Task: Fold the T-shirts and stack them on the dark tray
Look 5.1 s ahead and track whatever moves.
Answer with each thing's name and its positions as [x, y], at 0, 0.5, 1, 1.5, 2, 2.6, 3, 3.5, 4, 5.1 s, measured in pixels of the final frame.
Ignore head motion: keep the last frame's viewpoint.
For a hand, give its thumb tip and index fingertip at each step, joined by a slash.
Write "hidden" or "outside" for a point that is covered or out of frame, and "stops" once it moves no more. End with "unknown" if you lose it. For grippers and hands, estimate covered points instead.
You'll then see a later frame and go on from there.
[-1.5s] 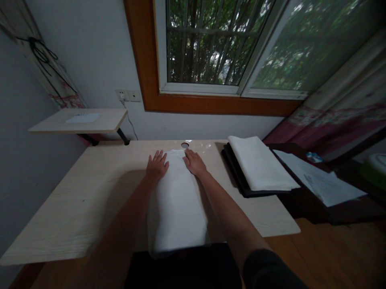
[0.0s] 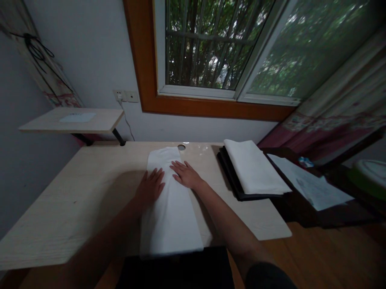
left hand: [163, 183]/[167, 173] [159, 174]/[163, 165] [158, 169]/[162, 160] [160, 164]/[164, 156] [160, 173]/[161, 163] [159, 169]/[161, 159] [148, 174]/[149, 164] [160, 190]/[165, 179] [137, 209]/[148, 202] [143, 229]/[152, 225]
right hand: [174, 176]/[170, 167] [175, 167]/[172, 159] [173, 182]/[171, 171] [169, 180]/[171, 168] [171, 169]/[173, 159] [176, 164]/[180, 155] [189, 165]/[189, 158] [172, 186]/[172, 174] [194, 200]/[187, 190] [195, 222]/[188, 221]

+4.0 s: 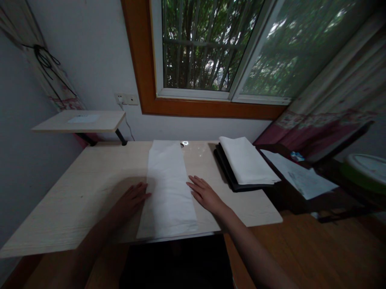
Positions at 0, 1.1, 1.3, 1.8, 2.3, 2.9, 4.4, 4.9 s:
white T-shirt: [168, 189] [168, 187] [168, 190] [169, 183] [170, 197] [171, 193] stops
left hand: [140, 202]/[150, 195] [146, 218]/[154, 215] [140, 218]/[145, 219] [149, 180]/[143, 171] [150, 206]/[147, 182] [151, 178]/[146, 166] [155, 174]/[149, 162] [155, 171]/[147, 158]
right hand: [193, 192]/[186, 184] [193, 208]/[188, 208] [194, 207]/[194, 211] [187, 177]/[190, 168] [190, 209]/[182, 192] [189, 182]/[186, 176] unknown

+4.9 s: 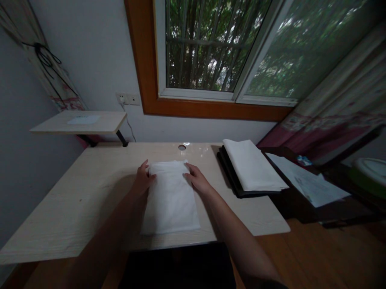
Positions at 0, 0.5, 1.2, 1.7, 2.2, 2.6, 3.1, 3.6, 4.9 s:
white T-shirt: [171, 197] [171, 197] [170, 201] [171, 205] [171, 207] [168, 198] stops
left hand: [156, 174]/[148, 160] [150, 209]/[147, 189] [148, 227]/[146, 199] [143, 238]/[155, 223] [168, 195]/[171, 184] [165, 180]/[166, 170] [161, 194]/[162, 182] [148, 200]/[151, 187] [155, 177]/[157, 168]
right hand: [185, 174]/[185, 165] [189, 191]/[189, 176] [198, 225]/[194, 220] [201, 231]/[200, 231] [174, 184]/[171, 175] [176, 173]/[175, 164] [170, 197]/[174, 183] [192, 200]/[190, 185] [181, 172]/[182, 164]

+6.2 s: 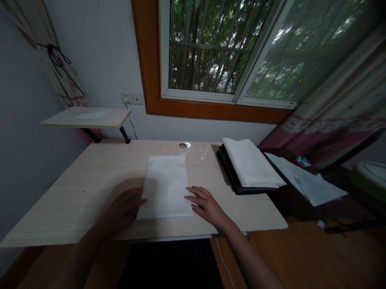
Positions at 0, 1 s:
left hand: [133, 208]/[146, 200] [135, 218]/[142, 211]
right hand: [193, 205]/[185, 198] [199, 206]/[192, 207]

